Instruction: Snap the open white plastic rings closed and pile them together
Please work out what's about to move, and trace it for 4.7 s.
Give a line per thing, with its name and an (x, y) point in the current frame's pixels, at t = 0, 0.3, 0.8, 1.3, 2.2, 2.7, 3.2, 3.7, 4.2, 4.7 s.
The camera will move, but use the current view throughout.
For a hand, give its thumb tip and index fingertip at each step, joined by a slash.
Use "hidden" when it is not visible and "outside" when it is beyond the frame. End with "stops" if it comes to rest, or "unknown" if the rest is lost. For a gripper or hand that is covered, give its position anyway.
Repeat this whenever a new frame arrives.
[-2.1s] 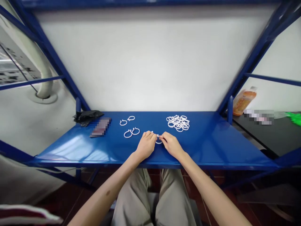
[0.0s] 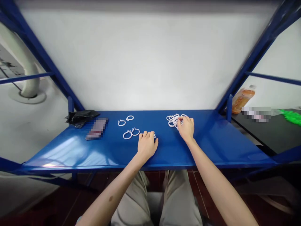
white plastic snap ring: (153, 136) (154, 138) (156, 125) (158, 127) (161, 129) (161, 128) (159, 129) (160, 126) (161, 128) (180, 123)
left hand: (156, 138)/(155, 134) (155, 138)/(156, 136) (156, 122)/(159, 123) (158, 122)/(157, 122) (161, 127)/(161, 127) (160, 127)/(160, 126) (158, 126)/(159, 126) (159, 127)/(159, 126) (157, 127)/(158, 124) (152, 131)/(156, 129)
right hand: (179, 119)/(177, 119) (177, 117)/(176, 117) (163, 127)/(160, 122) (160, 124)/(160, 125) (162, 128)/(161, 130) (163, 127)/(160, 126) (161, 126)/(158, 126) (161, 126)/(159, 127) (164, 125)/(163, 126) (179, 122)/(177, 122)

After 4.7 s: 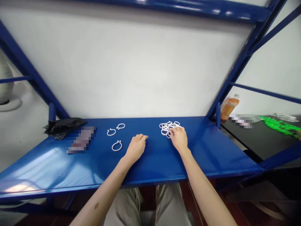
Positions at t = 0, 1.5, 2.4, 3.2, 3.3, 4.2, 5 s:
white plastic snap ring: hidden (152, 143) (171, 132) hidden hidden hidden hidden
white plastic snap ring: (121, 126) (121, 126) (121, 126) hidden hidden (156, 136) (154, 141)
left hand: (143, 142)/(148, 139) (149, 141)/(151, 142) (135, 133)/(129, 127) (136, 133)/(138, 133) (141, 134)/(145, 135) (153, 136)/(153, 139) (151, 137)/(152, 141)
right hand: (171, 131)/(169, 131) (153, 142)/(151, 143) (168, 130)/(166, 130) (172, 127)/(171, 125) (167, 129)/(164, 129) (158, 134)/(157, 135) (157, 138)/(156, 141)

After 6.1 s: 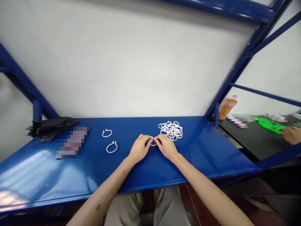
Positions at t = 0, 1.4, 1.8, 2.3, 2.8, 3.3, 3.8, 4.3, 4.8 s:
white plastic snap ring: (153, 142) (184, 137) stops
white plastic snap ring: (112, 148) (122, 147) (125, 144) (119, 160) (138, 142) (151, 148) (150, 149) (150, 151) (155, 146)
left hand: (152, 140)/(153, 140) (126, 145)/(125, 148) (126, 146)/(126, 148) (117, 166)/(117, 167) (138, 146)/(139, 147) (151, 151)/(150, 146) (147, 147)/(149, 145) (149, 147)/(151, 147) (151, 147)/(153, 142)
right hand: (156, 139)/(156, 140) (186, 129)/(185, 130) (189, 128)/(189, 128) (203, 154)/(200, 151) (160, 146)/(157, 146) (154, 145)/(152, 145) (153, 147)/(153, 147) (153, 148)/(153, 152) (157, 144)/(155, 146)

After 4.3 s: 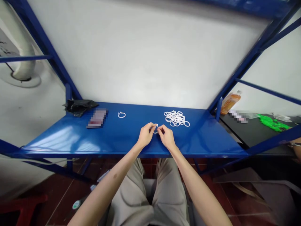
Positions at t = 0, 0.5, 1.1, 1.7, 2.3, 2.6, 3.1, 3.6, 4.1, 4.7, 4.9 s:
white plastic snap ring: (156, 129) (160, 125) (179, 115) (180, 114) hidden hidden hidden hidden hidden hidden hidden
white plastic snap ring: (122, 115) (122, 115) (132, 116) (139, 119) (147, 121) (155, 119) (157, 120) (156, 124) (183, 114) hidden hidden
left hand: (156, 125)/(157, 126) (157, 126)/(159, 123) (133, 118)/(134, 117) (145, 117)/(146, 116) (145, 118)/(144, 120) (153, 117)/(153, 116) (156, 118)/(158, 118) (156, 122)/(157, 124) (148, 119)/(148, 118) stops
right hand: (158, 127)/(158, 130) (162, 124)/(160, 126) (178, 112)/(177, 111) (177, 112)/(178, 109) (169, 115)/(167, 113) (159, 120)/(158, 117) (159, 120)/(158, 122) (159, 124)/(157, 127) (183, 111)/(181, 110) (169, 116)/(174, 111) (165, 119)/(170, 112)

